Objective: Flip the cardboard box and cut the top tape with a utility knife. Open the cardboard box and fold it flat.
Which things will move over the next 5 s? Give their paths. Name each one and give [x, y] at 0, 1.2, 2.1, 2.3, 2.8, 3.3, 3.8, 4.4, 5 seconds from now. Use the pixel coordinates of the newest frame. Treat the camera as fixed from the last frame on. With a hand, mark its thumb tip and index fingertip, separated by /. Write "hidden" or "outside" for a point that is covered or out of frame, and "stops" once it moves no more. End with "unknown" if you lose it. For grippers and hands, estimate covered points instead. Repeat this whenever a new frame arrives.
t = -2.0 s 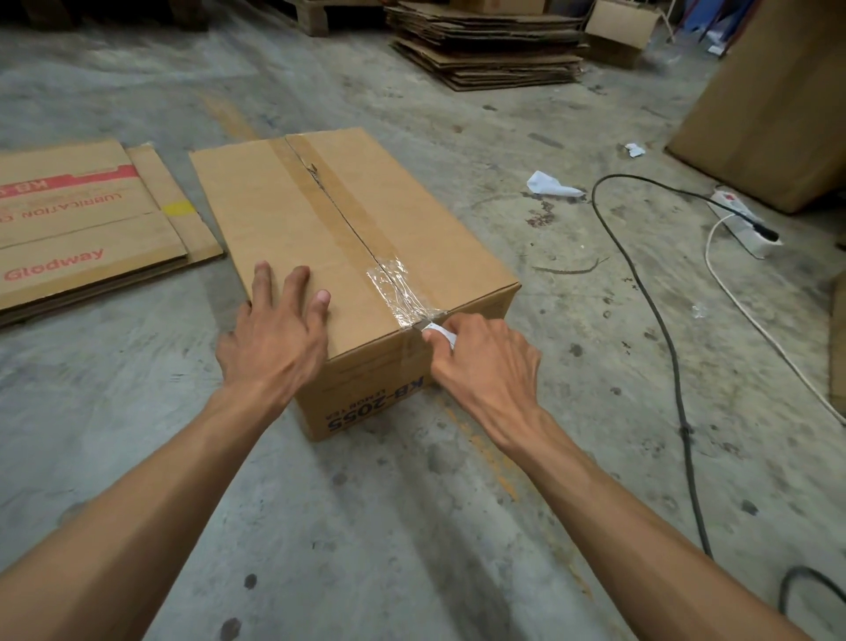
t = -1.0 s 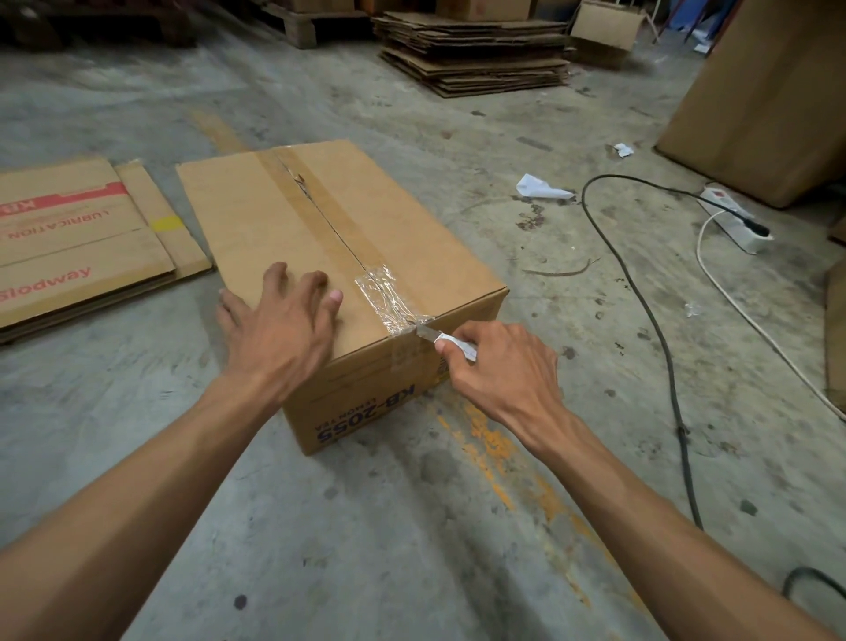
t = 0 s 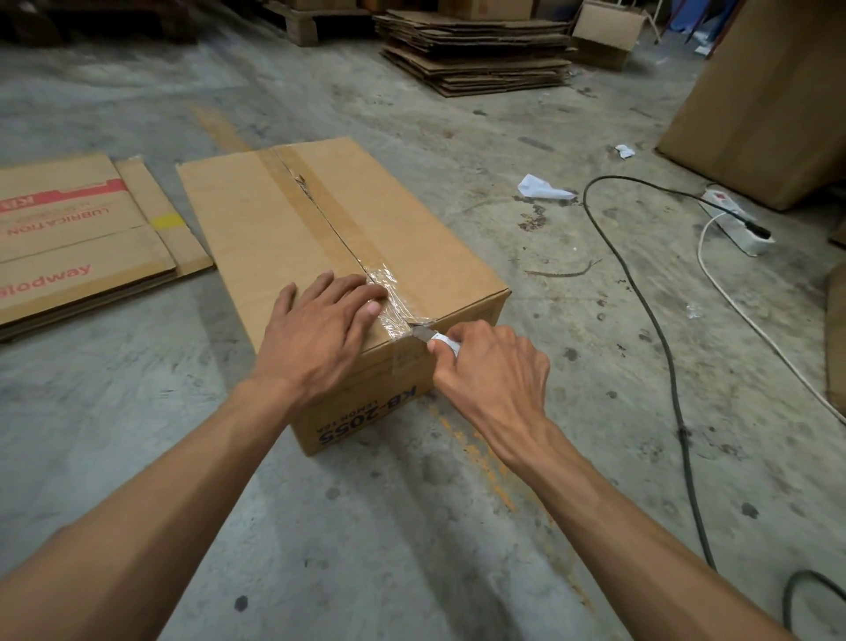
cardboard box with yellow stripe: [344, 271] [340, 271] [338, 269] [337, 270] [338, 272] [339, 268] [317, 279] [308, 281] [284, 280]
utility knife with white handle: [442, 340] [457, 336] [461, 326] [465, 334] [469, 328] [449, 357] [287, 548] [286, 576] [286, 576]
left hand: [373, 298]/[383, 285] [372, 297]/[380, 281] [371, 299]/[380, 266] [371, 299]/[381, 271] [371, 298]/[379, 276] [361, 301]/[362, 288] [314, 324]/[322, 301] [292, 317]/[286, 293] [225, 310]/[222, 304]
right hand: [435, 332]/[447, 336] [447, 326]/[454, 329] [453, 315]/[461, 323] [459, 327]/[464, 336] [460, 318]/[469, 323] [439, 355]/[449, 356] [304, 545]/[292, 526] [368, 313]/[405, 272] [340, 298]/[381, 279]

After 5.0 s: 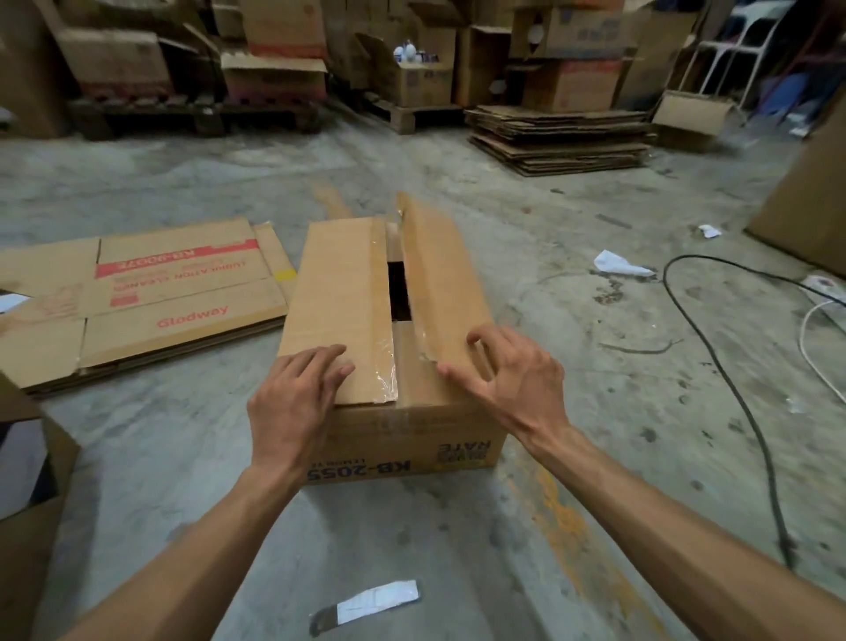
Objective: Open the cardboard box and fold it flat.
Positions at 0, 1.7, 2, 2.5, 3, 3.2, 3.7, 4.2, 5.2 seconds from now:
cardboard box with yellow stripe: [394, 337] [317, 326] [309, 322] [313, 330] [315, 331] [321, 329] [339, 335] [338, 331] [310, 257]
left hand: [349, 357]/[340, 351] [292, 235]/[325, 290] [155, 237]/[185, 314] [232, 265]/[172, 309] [183, 251]/[139, 302] [131, 240]/[158, 303] [63, 320]/[88, 265] [105, 403]/[163, 386] [194, 228]/[172, 237]
right hand: [440, 357]/[471, 342] [411, 200]/[402, 232] [372, 306]/[408, 320] [381, 339]/[392, 328] [454, 237]/[447, 237] [507, 233]/[475, 217] [525, 278]/[515, 283] [454, 309]/[501, 293] [368, 240]/[368, 207]

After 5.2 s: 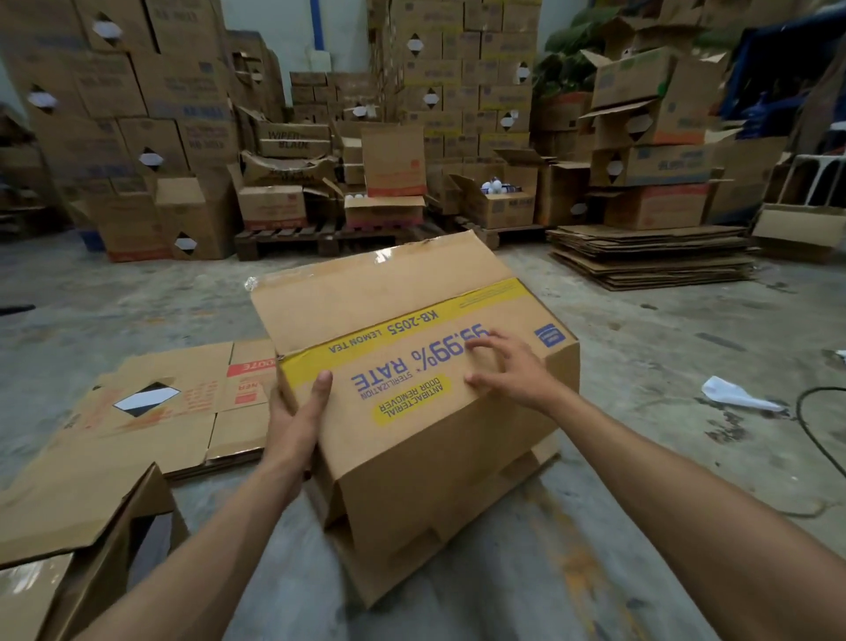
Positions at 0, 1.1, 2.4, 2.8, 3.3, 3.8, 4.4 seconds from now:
cardboard box with yellow stripe: [412, 390] [416, 409] [426, 434] [418, 431] [419, 425] [421, 431] [424, 424]
left hand: [328, 369]/[306, 368] [217, 357]/[262, 370] [355, 536]/[326, 534] [277, 466]/[252, 459] [286, 410]/[266, 386] [292, 379]/[280, 379] [354, 357]/[341, 346]
right hand: [464, 375]/[465, 343] [546, 335]/[557, 355] [600, 358]/[580, 354] [588, 370]/[577, 360] [593, 371]/[583, 362] [603, 390]/[585, 378] [474, 492]/[478, 492]

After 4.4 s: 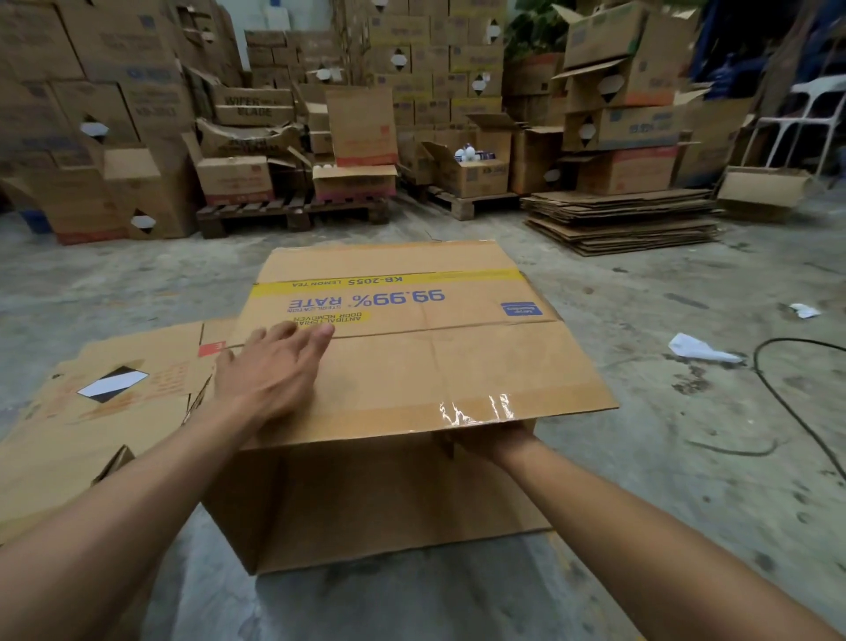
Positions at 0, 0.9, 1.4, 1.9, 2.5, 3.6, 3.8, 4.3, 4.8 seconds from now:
cardboard box with yellow stripe: [403, 390] [412, 384] [385, 388] [320, 402] [329, 406] [366, 399] [342, 415] [327, 408] [352, 399]
left hand: [327, 324]/[314, 315] [313, 346]/[307, 326] [278, 351]/[282, 333] [213, 387]/[195, 370] [206, 373]/[190, 366] [222, 310]/[210, 341] [239, 313]/[252, 338] [389, 368]/[370, 360] [399, 338]/[380, 326]
right hand: [455, 452]/[460, 453] [630, 362]/[623, 381] [466, 358]/[497, 319] [389, 383]/[418, 323] [436, 390]/[442, 307] [564, 387]/[547, 394] [496, 420]/[517, 414] [488, 348]/[492, 356] [476, 289]/[474, 297]

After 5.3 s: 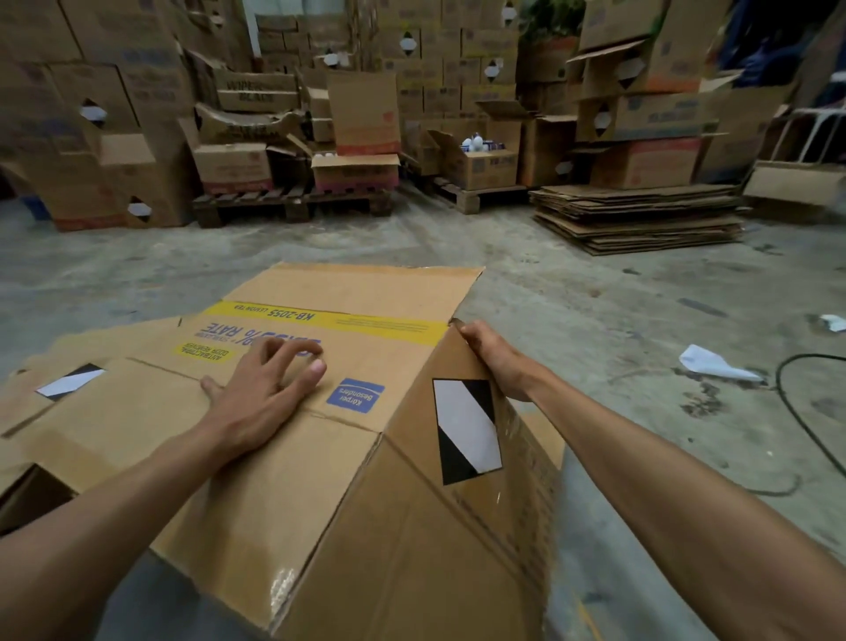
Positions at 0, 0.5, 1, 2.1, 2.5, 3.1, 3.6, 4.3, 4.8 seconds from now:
cardboard box with yellow stripe: [330, 443] [334, 434] [349, 488] [378, 491] [431, 511] [414, 550] [414, 551] [418, 544] [422, 550]
left hand: [317, 355]/[325, 346] [313, 362]/[324, 353] [333, 461]/[331, 450] [319, 511]/[311, 535] [312, 523]/[307, 518] [334, 573]/[299, 545] [351, 539]/[348, 506] [357, 490]/[351, 469] [194, 597]/[169, 596]
right hand: [454, 323]/[450, 357] [459, 310]/[452, 334] [438, 454]/[452, 417] [412, 620]/[368, 553] outside/[475, 594] [453, 575]/[455, 560] [433, 537]/[441, 488] [430, 478]/[442, 437] [521, 562]/[578, 547]

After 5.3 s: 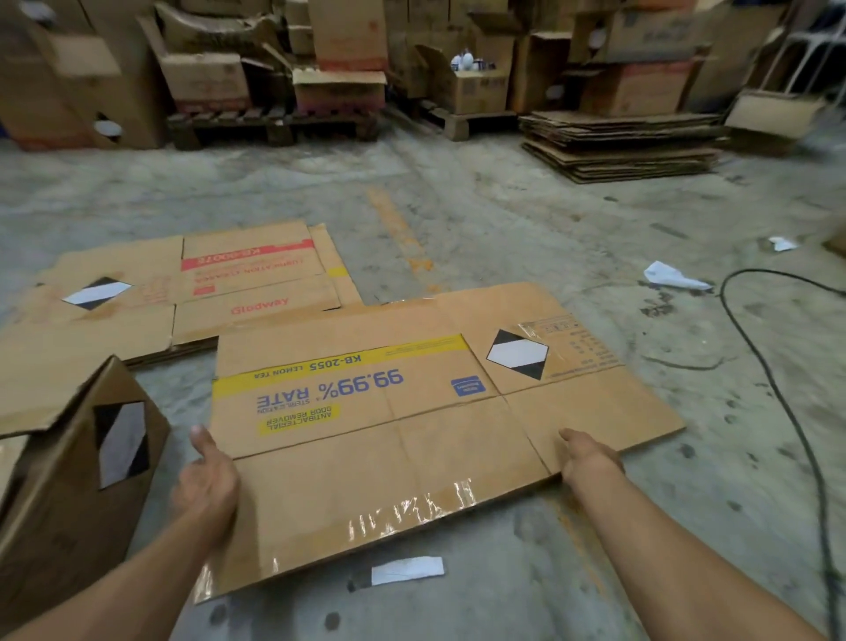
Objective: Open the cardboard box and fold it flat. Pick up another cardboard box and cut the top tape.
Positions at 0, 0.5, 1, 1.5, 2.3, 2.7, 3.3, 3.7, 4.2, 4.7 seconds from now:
cardboard box with yellow stripe: [416, 410] [417, 327] [234, 198] [100, 196] [168, 279] [169, 271] [171, 276] stops
left hand: [195, 428]/[202, 482] [140, 284]/[173, 343] outside outside [42, 313]/[25, 343] [51, 308]/[56, 334] [95, 316]/[91, 345] [93, 318]/[87, 356] [30, 317]/[38, 322] outside
right hand: [552, 425]/[577, 448] [569, 350]/[607, 360] [398, 234]/[395, 223] [244, 221]/[230, 220] [234, 317]/[253, 320] [231, 308]/[241, 314] [238, 318]/[251, 323] [237, 316]/[245, 329] [81, 318]/[110, 327] outside

